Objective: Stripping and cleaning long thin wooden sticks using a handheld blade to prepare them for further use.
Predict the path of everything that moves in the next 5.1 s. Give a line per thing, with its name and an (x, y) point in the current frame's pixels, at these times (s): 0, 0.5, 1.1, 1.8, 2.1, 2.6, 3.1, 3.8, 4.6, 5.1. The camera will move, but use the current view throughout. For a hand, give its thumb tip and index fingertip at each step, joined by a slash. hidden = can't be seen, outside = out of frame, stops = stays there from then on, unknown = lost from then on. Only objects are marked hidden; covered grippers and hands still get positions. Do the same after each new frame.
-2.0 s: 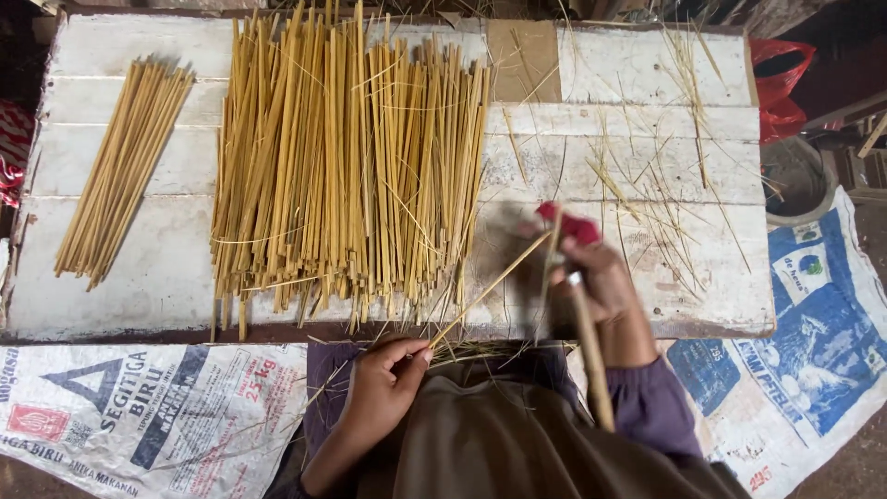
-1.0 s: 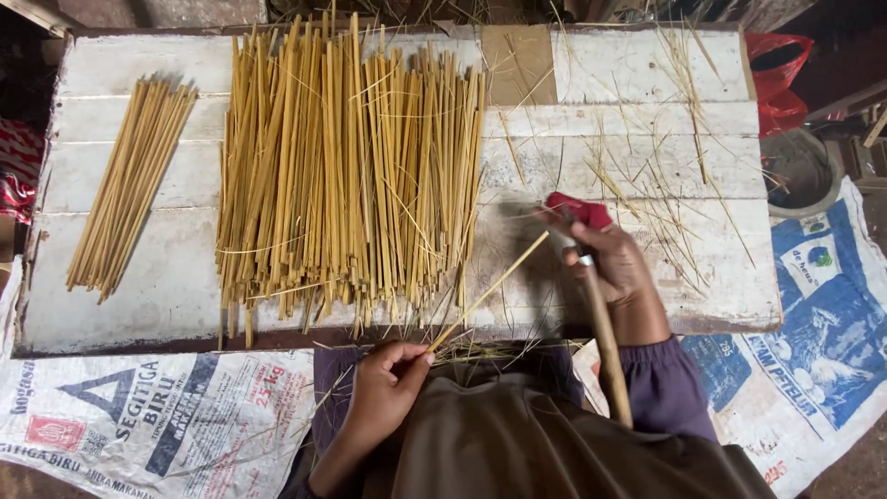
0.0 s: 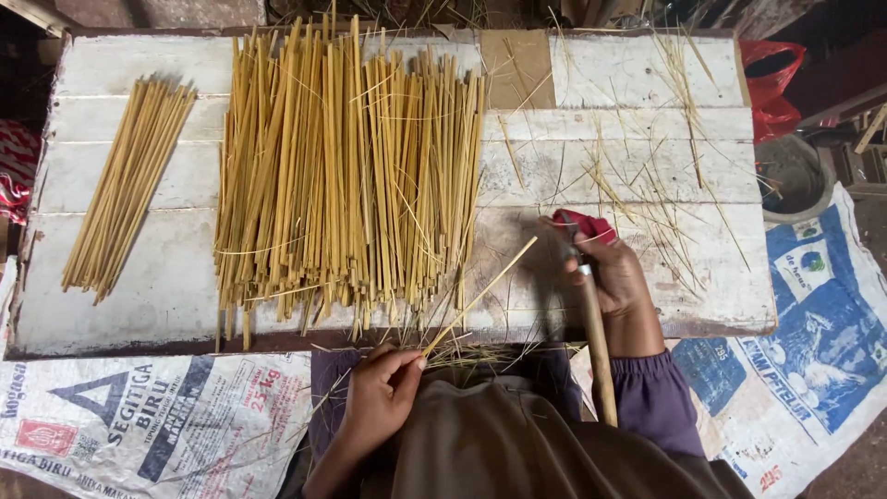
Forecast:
wooden-handled knife: (593, 316) (558, 331) (502, 379) (508, 384) (506, 391) (537, 366) (574, 351) (542, 363) (560, 334) (533, 355)
thin bamboo stick: (478, 298) (484, 301) (448, 332) (447, 342) (449, 344) (446, 358) (454, 362) (421, 333) (461, 330) (458, 322)
left hand: (419, 363)/(424, 357) (431, 366)/(436, 363) (431, 355)/(431, 333) (442, 355)/(449, 352) (444, 355)/(450, 354) (444, 363)/(455, 356) (455, 365)/(470, 364) (441, 326)/(441, 324) (435, 363)/(439, 359) (431, 364)/(435, 361)
right hand: (577, 238)/(569, 236) (528, 268)/(508, 249) (467, 325)/(451, 310) (463, 346)/(441, 327) (460, 353)/(445, 346) (498, 304)/(479, 291) (551, 281)/(527, 261) (520, 290)/(502, 289) (531, 261)/(505, 259) (493, 291)/(473, 269)

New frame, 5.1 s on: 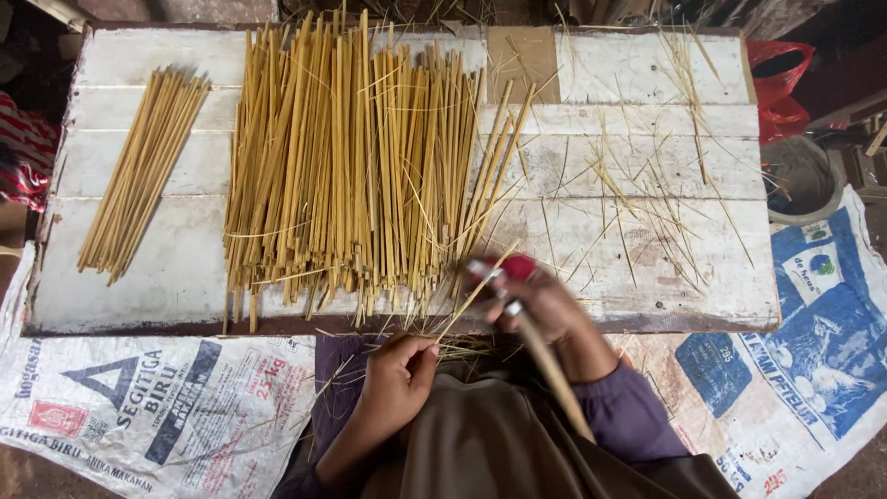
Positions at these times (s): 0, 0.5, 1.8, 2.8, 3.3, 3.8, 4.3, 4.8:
wooden-handled knife: (534, 342) (548, 332) (502, 382) (551, 337) (555, 331) (510, 363) (520, 357) (507, 362)
left hand: (432, 349)/(437, 346) (437, 351)/(441, 350) (437, 350)/(445, 341) (429, 362)/(435, 353) (430, 358)/(431, 351) (432, 336)/(434, 336) (427, 339)/(425, 344) (428, 330)/(426, 338)
right hand: (495, 279)/(475, 257) (512, 268)/(501, 263) (460, 348)/(444, 326) (517, 278)/(512, 265) (522, 271)/(498, 255) (468, 309)/(450, 292) (479, 303)/(465, 290) (467, 315)/(456, 305)

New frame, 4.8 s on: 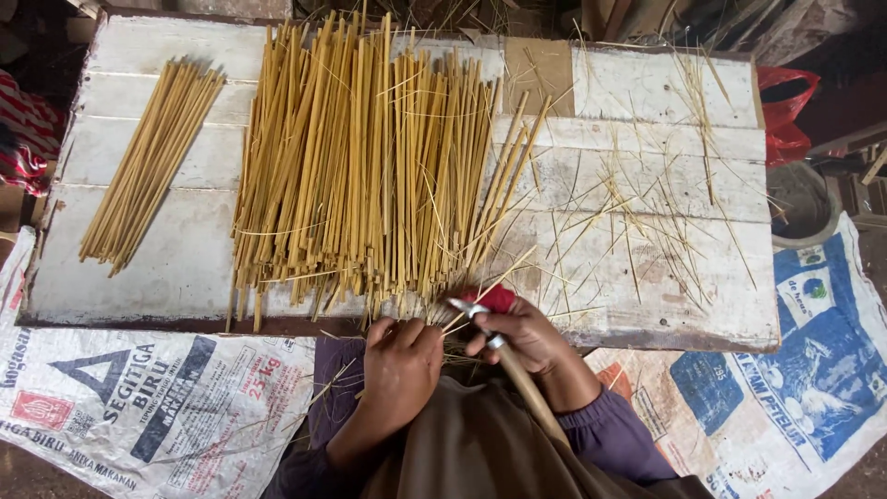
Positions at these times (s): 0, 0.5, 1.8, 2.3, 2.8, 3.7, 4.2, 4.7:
wooden-handled knife: (516, 371) (524, 371) (557, 367) (513, 394) (600, 323) (620, 315) (549, 348) (546, 346)
thin bamboo stick: (468, 309) (467, 314) (424, 336) (472, 317) (494, 310) (426, 335) (468, 302) (460, 308)
left hand: (438, 336)/(436, 343) (428, 339)/(432, 346) (441, 333)/(446, 316) (446, 355)/(451, 349) (422, 371)/(426, 373) (362, 390)/(368, 392) (413, 355)/(414, 338) (427, 349)/(432, 337)
right hand: (477, 323)/(466, 312) (483, 320)/(466, 295) (547, 298)/(500, 277) (467, 344)/(447, 319) (588, 248)/(575, 230) (613, 243)/(606, 217) (515, 283)/(498, 270) (517, 279)/(506, 246)

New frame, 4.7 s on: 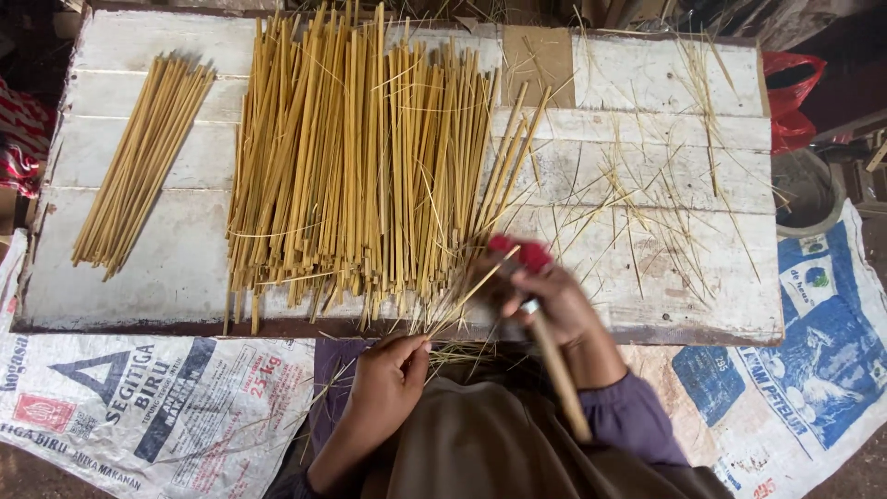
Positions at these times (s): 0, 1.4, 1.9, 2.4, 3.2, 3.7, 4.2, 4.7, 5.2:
wooden-handled knife: (546, 344) (533, 312) (340, 238) (490, 322) (607, 368) (603, 352) (587, 354) (549, 371) (574, 354)
thin bamboo stick: (459, 306) (422, 274) (175, 195) (178, 192) (185, 186) stops
thin bamboo stick: (514, 172) (514, 172) (514, 172) (514, 172) (513, 200) (562, 275) (530, 284) (514, 286) (513, 292)
left hand: (425, 349)/(430, 336) (369, 346)/(371, 327) (178, 210)/(172, 202) (161, 185)/(107, 163) (500, 239)/(497, 229) (512, 314)/(499, 273) (466, 340)/(467, 327) (457, 345)/(461, 344) (457, 356)/(466, 343)
right hand: (515, 276)/(504, 243) (496, 245)/(494, 243) (238, 168)/(221, 149) (460, 251)/(446, 243) (601, 283)/(579, 266) (583, 257)/(588, 269) (553, 275)/(539, 266) (506, 310)/(484, 272) (533, 285)/(519, 272)

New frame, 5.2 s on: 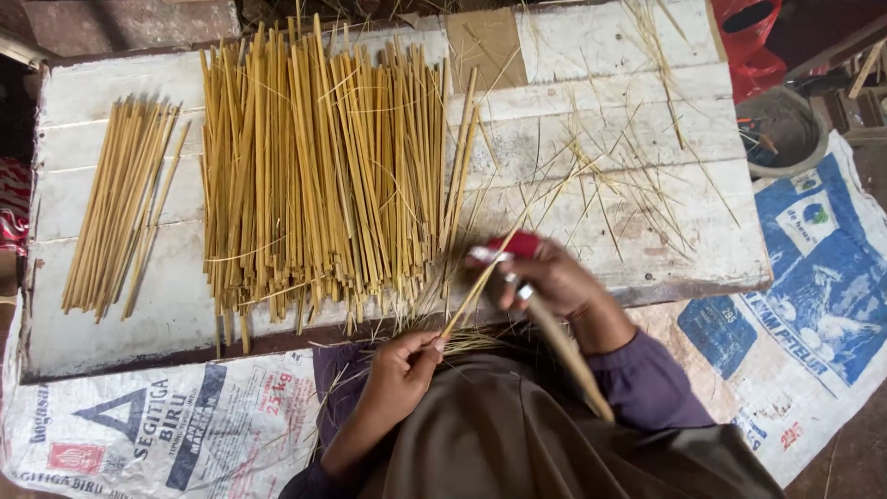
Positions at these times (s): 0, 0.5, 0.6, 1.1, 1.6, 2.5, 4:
wooden-handled knife: (550, 328) (558, 318) (593, 282) (584, 305) (547, 336) (557, 310) (504, 359)
thin bamboo stick: (484, 277) (479, 290) (473, 291) (477, 289) (466, 285) (467, 292) (458, 286)
left hand: (441, 347)/(450, 334) (429, 361)/(445, 362) (424, 364)/(438, 361) (430, 359)/(430, 350) (424, 355)/(426, 345) (428, 357)/(433, 353) (422, 349)/(422, 350)
right hand: (501, 268)/(487, 257) (513, 254)/(488, 233) (567, 200)/(549, 183) (549, 223)/(526, 193) (505, 269)/(490, 224) (519, 238)/(516, 234) (452, 312)/(428, 285)

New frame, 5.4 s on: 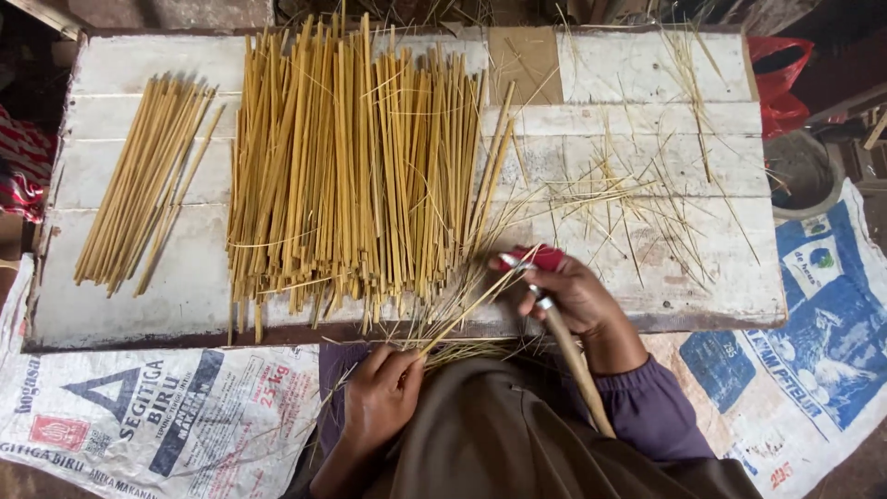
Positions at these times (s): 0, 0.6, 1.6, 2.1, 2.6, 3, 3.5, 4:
wooden-handled knife: (563, 337) (568, 334) (555, 358) (594, 368) (580, 348) (524, 370) (594, 311) (591, 322)
thin bamboo stick: (475, 305) (481, 299) (454, 354) (399, 289) (512, 279) (490, 288) (473, 305) (480, 305)
left hand: (421, 358)/(419, 357) (419, 353)/(416, 352) (460, 359)/(465, 360) (424, 296)/(433, 284) (391, 371)/(384, 326) (425, 351)/(425, 330) (424, 362)/(426, 358) (436, 364)/(440, 358)
right hand: (526, 275)/(501, 249) (535, 270)/(516, 251) (521, 292)/(487, 268) (577, 293)/(561, 276) (550, 270)/(546, 286) (480, 314)/(467, 303) (570, 229)/(567, 220) (562, 245)/(538, 212)

